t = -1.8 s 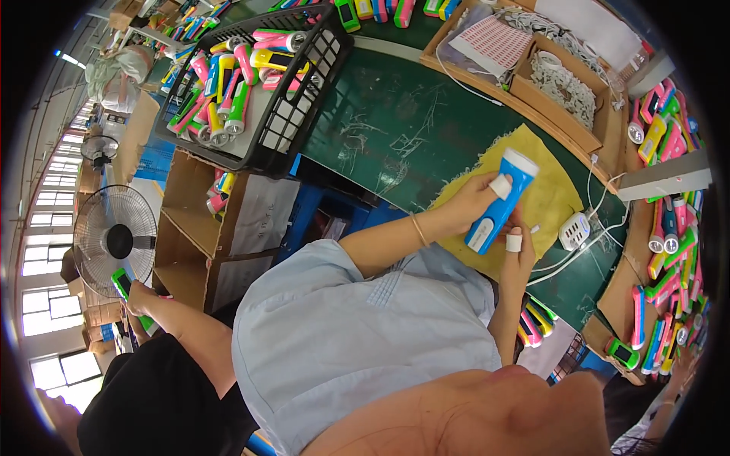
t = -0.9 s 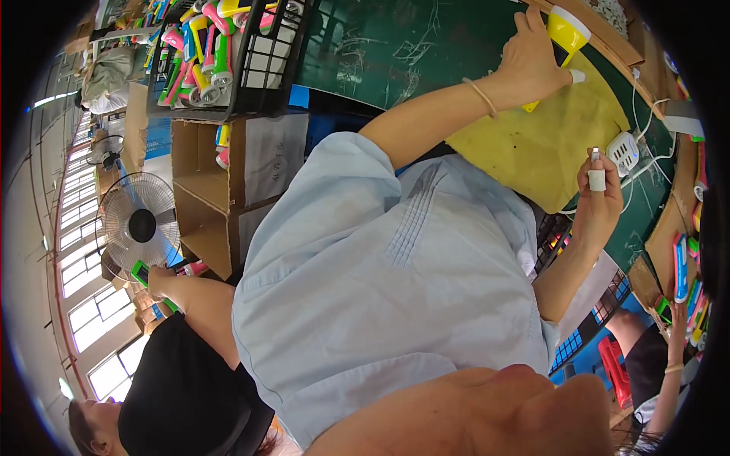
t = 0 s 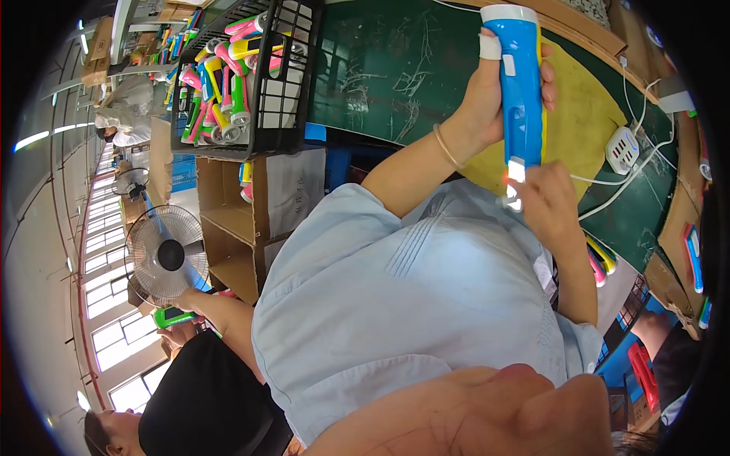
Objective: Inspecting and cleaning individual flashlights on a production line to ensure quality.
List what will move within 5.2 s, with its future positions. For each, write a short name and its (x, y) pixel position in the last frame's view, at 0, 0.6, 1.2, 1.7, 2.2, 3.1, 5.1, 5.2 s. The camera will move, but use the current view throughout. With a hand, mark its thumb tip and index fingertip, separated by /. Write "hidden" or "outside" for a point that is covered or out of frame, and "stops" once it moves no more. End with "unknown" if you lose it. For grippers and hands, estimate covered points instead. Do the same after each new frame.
blue and yellow flashlight: (519, 97) (510, 105) (522, 117) (537, 127) (531, 112) (696, 233) stops
pink and green flashlight: hidden hidden hidden hidden hidden outside (547, 98) (545, 99)
white USB charging cable: (570, 178) (552, 136) (581, 147) (552, 126) (568, 125) (618, 167) (556, 120) (554, 122)
left hand: (475, 31)/(541, 54) (482, 50)/(541, 71) (545, 109)/(539, 99) (549, 151)/(537, 102) (546, 120)/(524, 83) outside (552, 68)/(563, 80) (553, 69)/(562, 80)
right hand: (515, 195)/(512, 181) (537, 145)/(542, 132) (577, 160)/(569, 157) (559, 141)/(557, 136) (585, 143)/(587, 129) (633, 163)/(619, 149) (572, 136)/(567, 116) (569, 136)/(562, 115)

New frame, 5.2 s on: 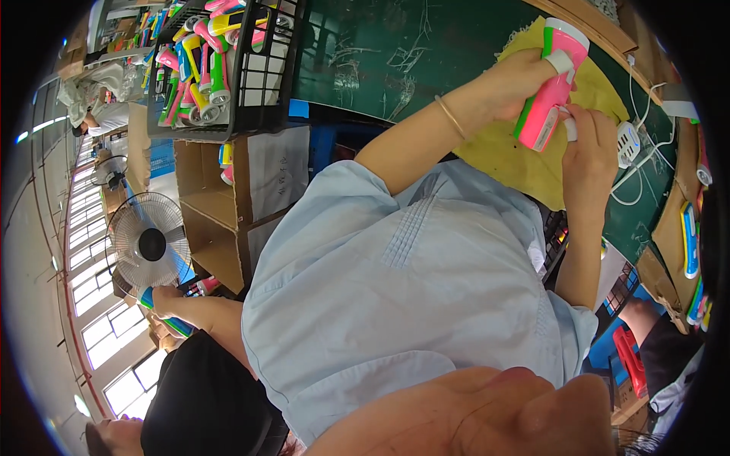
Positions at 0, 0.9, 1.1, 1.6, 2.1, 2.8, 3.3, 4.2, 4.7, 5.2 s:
pink and green flashlight: (550, 87) (524, 81) (518, 81) (530, 98) (524, 86) hidden hidden hidden hidden hidden
yellow and green flashlight: hidden hidden hidden hidden hidden outside (649, 179) (546, 77) (537, 36) (535, 85)
white USB charging cable: (563, 112) (557, 111) (565, 123) (560, 104) (551, 93) (608, 191) (627, 131) (570, 144) (588, 133) (551, 111)
left hand: (568, 60)/(574, 72) (518, 33)/(554, 52) (547, 77)/(538, 57) (551, 129)/(545, 69) (536, 98)/(511, 39) outside (553, 170)/(570, 148) (571, 50)/(571, 48) (555, 49)/(516, 5) (557, 57)/(556, 61)
right hand: (577, 128)/(573, 107) (537, 118)/(545, 109) (570, 130)/(556, 132) (568, 118)/(567, 119) (565, 106)/(566, 111) (579, 141)/(573, 109) (603, 116)/(606, 104) (578, 144)/(572, 127) (591, 139)/(585, 128) (562, 125)/(560, 111)

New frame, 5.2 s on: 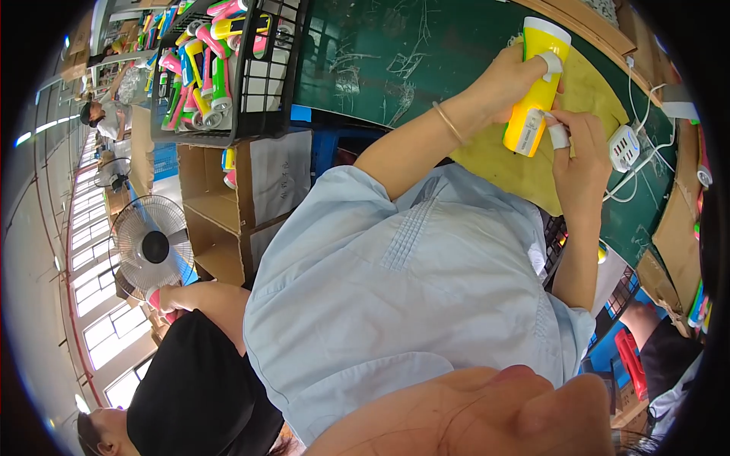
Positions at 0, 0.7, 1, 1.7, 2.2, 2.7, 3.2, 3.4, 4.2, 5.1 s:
yellow and green flashlight: (536, 89) (508, 89) (524, 88) (538, 97) (533, 108) (541, 108) (539, 101) (543, 105) (543, 82) (696, 229)
white USB charging cable: (550, 117) (550, 188) (549, 131) (587, 130) (578, 124) (575, 112) (567, 110) (570, 115) (583, 106) (640, 136)
left hand: (556, 63)/(556, 67) (471, 26)/(539, 50) (499, 43)/(554, 67) (555, 94)/(548, 65) (560, 94)/(556, 92) (563, 137)/(556, 72) (552, 125)/(547, 68) (557, 129)/(553, 76) (502, 21)/(545, 48) outside
right hand: (561, 131)/(558, 117) (500, 215)/(495, 204) (515, 132)/(541, 129) (585, 140)/(571, 143) (579, 139)/(569, 141) (583, 128)/(573, 127) (573, 125)/(571, 120) (575, 128)/(573, 121) (549, 126)/(563, 113) (646, 168)/(644, 147)

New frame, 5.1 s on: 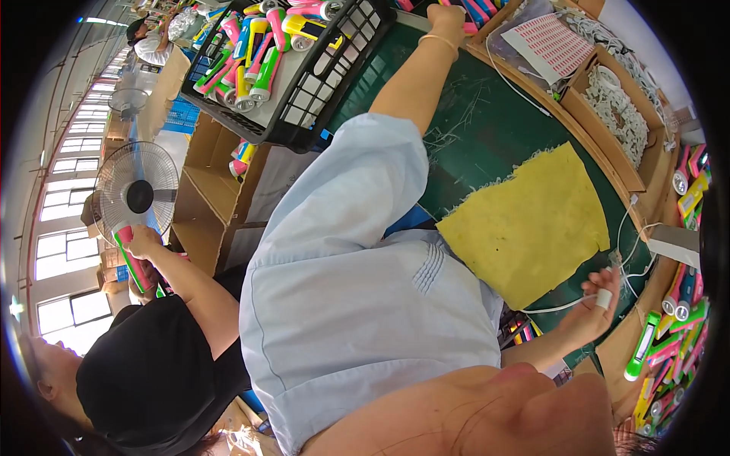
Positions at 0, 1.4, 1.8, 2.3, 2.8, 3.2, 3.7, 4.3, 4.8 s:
yellow and pink flashlight: hidden (555, 180) (560, 158) (542, 202) (519, 201) (520, 193) (533, 210) (532, 210) (548, 206)
white USB charging cable: (614, 262) (567, 252) (567, 247) (532, 249) (505, 255) (540, 239) (565, 237) (553, 222) (561, 224)
left hand: (460, 13)/(447, 10) (578, 183)/(577, 165) (574, 163)/(561, 134) (568, 191)/(569, 197) (502, 146)/(557, 182) (540, 178)/(553, 178) (541, 242)/(557, 188) stops
right hand: (608, 290)/(613, 272) (565, 262)/(571, 244) (567, 254)/(570, 244) (541, 253)/(547, 243) (495, 264)/(516, 245) (538, 250)/(537, 242) (566, 251)/(562, 240) (554, 237)/(556, 230) (560, 235)/(563, 232)

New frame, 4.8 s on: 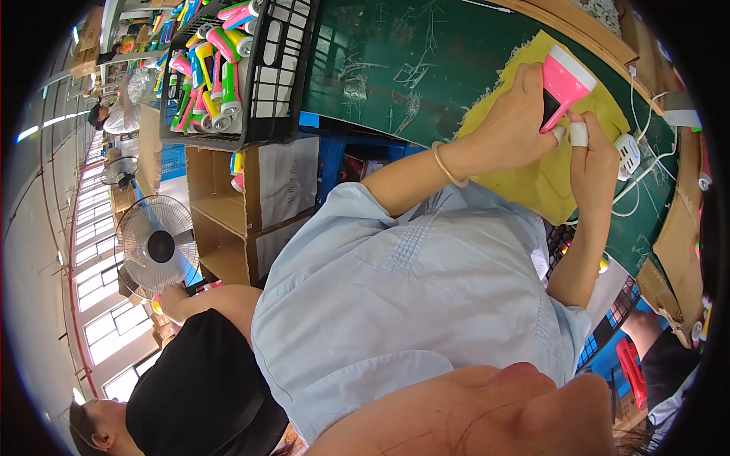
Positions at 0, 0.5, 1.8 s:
yellow and pink flashlight: (551, 103) (555, 94) (701, 202)
white USB charging cable: (570, 115) (584, 218) (584, 218)
left hand: (559, 140)/(546, 79) (551, 91)/(562, 69) outside
right hand: (574, 126)/(575, 122) (610, 153)/(606, 129) (606, 127)/(585, 106)

